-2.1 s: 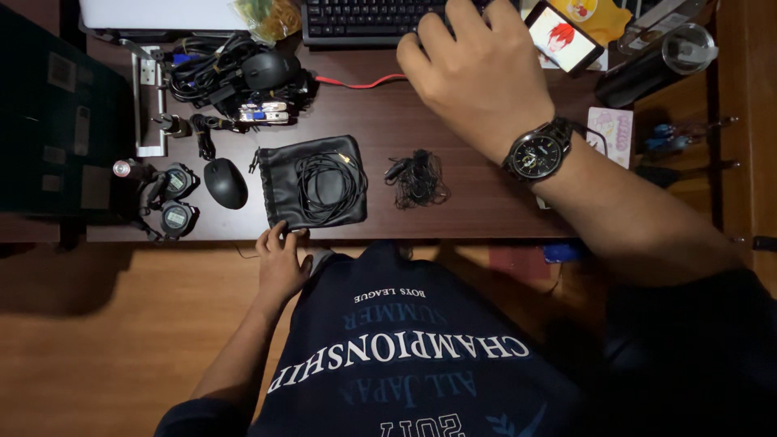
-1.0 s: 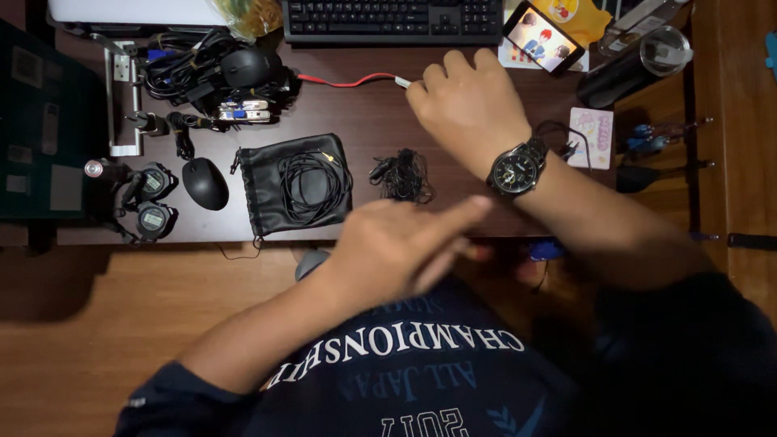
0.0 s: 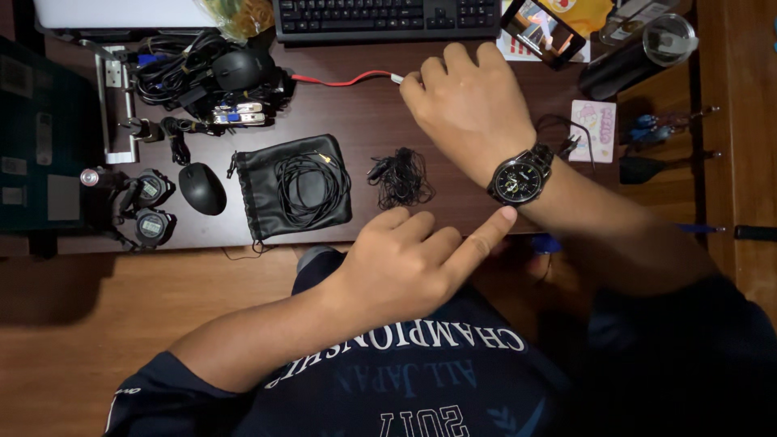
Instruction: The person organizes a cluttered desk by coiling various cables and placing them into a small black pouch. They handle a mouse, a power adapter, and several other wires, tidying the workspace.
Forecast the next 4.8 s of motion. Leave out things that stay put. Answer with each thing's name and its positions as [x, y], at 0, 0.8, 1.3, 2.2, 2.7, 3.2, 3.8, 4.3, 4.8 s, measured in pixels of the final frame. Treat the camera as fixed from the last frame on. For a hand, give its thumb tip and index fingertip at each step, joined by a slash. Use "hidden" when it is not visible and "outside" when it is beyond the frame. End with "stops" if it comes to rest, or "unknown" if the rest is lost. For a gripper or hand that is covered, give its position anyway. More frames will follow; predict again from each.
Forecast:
tangled thin black cable bundle: [399, 177] [399, 177] [399, 177] [399, 177] [403, 165] [468, 174] [433, 194] [446, 191] [425, 172]
left hand: [474, 249]/[508, 208] [432, 363]/[416, 352] [434, 332]/[409, 342] [292, 213]/[291, 207] [306, 205]/[306, 199] [355, 177]/[358, 175] [390, 197]/[401, 167] [396, 169]/[409, 154] [388, 174]/[400, 136]
right hand: [431, 97]/[430, 86] [417, 161]/[427, 147] [483, 219]/[490, 207] [405, 202]/[421, 210] [397, 201]/[421, 172] [471, 194]/[478, 175] [409, 204]/[421, 193] [458, 187]/[456, 178] [465, 182]/[460, 166]

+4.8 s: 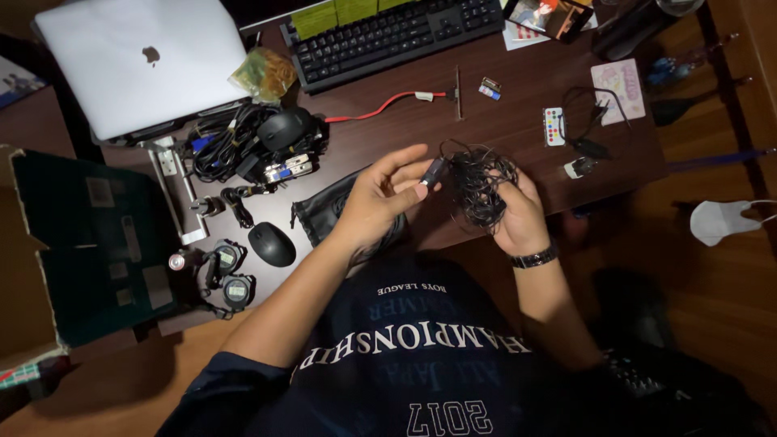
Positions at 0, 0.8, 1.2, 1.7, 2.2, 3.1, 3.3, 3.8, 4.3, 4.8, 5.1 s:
tangled thin black cable bundle: [477, 185] [454, 189] [459, 189] [461, 191] [488, 219] [483, 239] [480, 239] [501, 198] [496, 175] [496, 165] [495, 169]
left hand: [422, 191]/[423, 151] [401, 197]/[414, 164] [403, 190]/[417, 162] [428, 206]/[435, 172] [462, 235]/[467, 194] [474, 250]/[461, 218] [472, 247]/[462, 224] [355, 182]/[345, 165] [376, 255]/[369, 227] [374, 244]/[375, 234] [383, 251]/[373, 238]
right hand: [495, 178]/[486, 165] [477, 184]/[471, 167] [469, 207]/[472, 184] [477, 207]/[491, 163] [488, 239]/[502, 210] [498, 247]/[506, 224] [494, 244]/[501, 223] [497, 191]/[505, 181] [493, 175]/[501, 167] [480, 179]/[490, 160] [472, 200]/[490, 172]

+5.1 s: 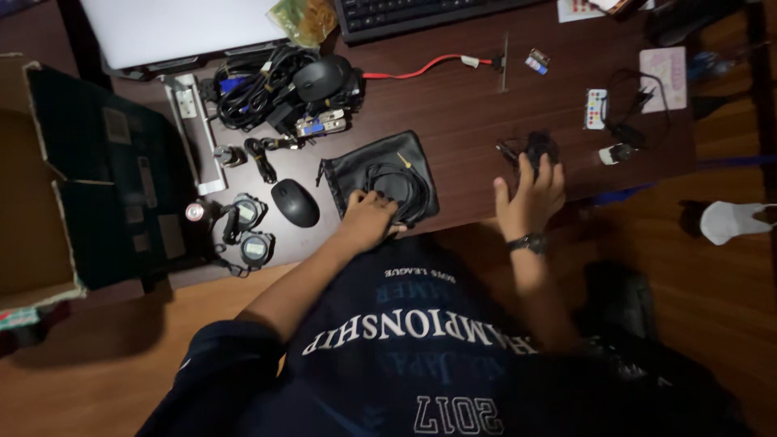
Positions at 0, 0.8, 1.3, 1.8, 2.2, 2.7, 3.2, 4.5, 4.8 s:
tangled thin black cable bundle: [534, 154] [530, 135] stops
coiled black cable with gold plug: [396, 191] [374, 185] [375, 214] [446, 143] [458, 141] [454, 139] stops
black drawstring pouch: [380, 181] [380, 181] [380, 181] [380, 181] [355, 163] [366, 164] [367, 165] [375, 165] [375, 165]
left hand: [400, 226]/[391, 211] [355, 172]/[366, 186] [357, 204]/[366, 199] [342, 208]/[341, 192] [316, 203]/[320, 194] [314, 193]/[321, 186] [326, 182]/[330, 172] [130, 145]/[54, 105] [282, 143]/[235, 81]
right hand: [497, 184]/[521, 157] [415, 191]/[418, 173] [391, 195]/[393, 196] [458, 136]/[453, 145] [464, 131]/[458, 146] [452, 137]/[454, 139] [460, 160]/[482, 144] [469, 160]/[496, 150] [484, 172]/[494, 165]

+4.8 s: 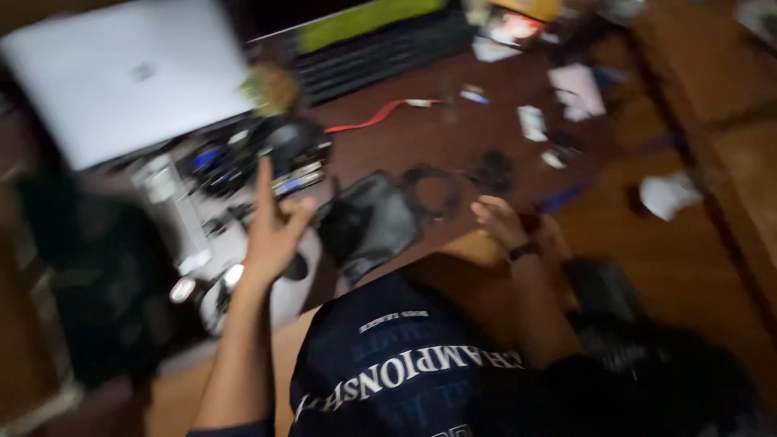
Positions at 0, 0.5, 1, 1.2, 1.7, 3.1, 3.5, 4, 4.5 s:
black power adapter with cord: [565, 142] [565, 142] [565, 142] [565, 142] [579, 133] [542, 169] [518, 202] [582, 198] [614, 199]
left hand: [307, 205]/[258, 160] [386, 148]/[354, 101] [466, 143]/[452, 114] [497, 140]/[484, 124] [502, 173]/[481, 162] [576, 170]/[558, 146] [563, 200]/[552, 183] [495, 225]/[503, 217] [477, 224]/[474, 211]
right hand: [477, 204]/[482, 197] [545, 229]/[545, 227] [606, 175]/[608, 171] [624, 155]/[630, 150] [621, 130]/[620, 104] [610, 158]/[604, 138] [574, 195]/[564, 177] [607, 191]/[594, 169] [659, 213]/[642, 167]

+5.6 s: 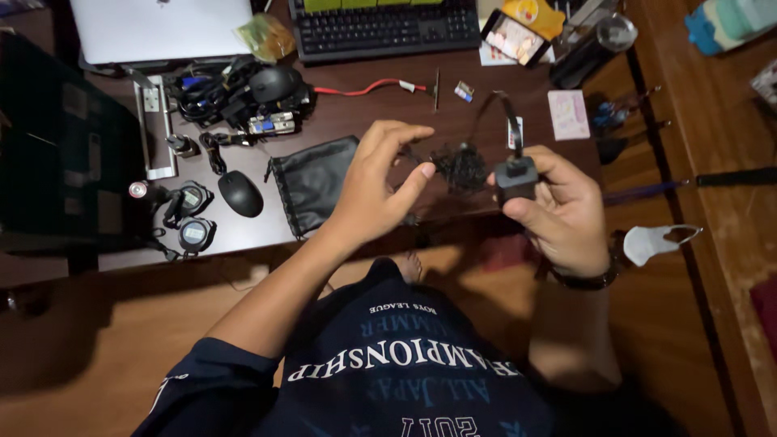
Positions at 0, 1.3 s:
black power adapter with cord: [516, 178] [562, 135]
left hand: [428, 170]/[426, 133] [511, 114]/[518, 89]
right hand: [511, 207]/[511, 172] [592, 134]/[552, 117]

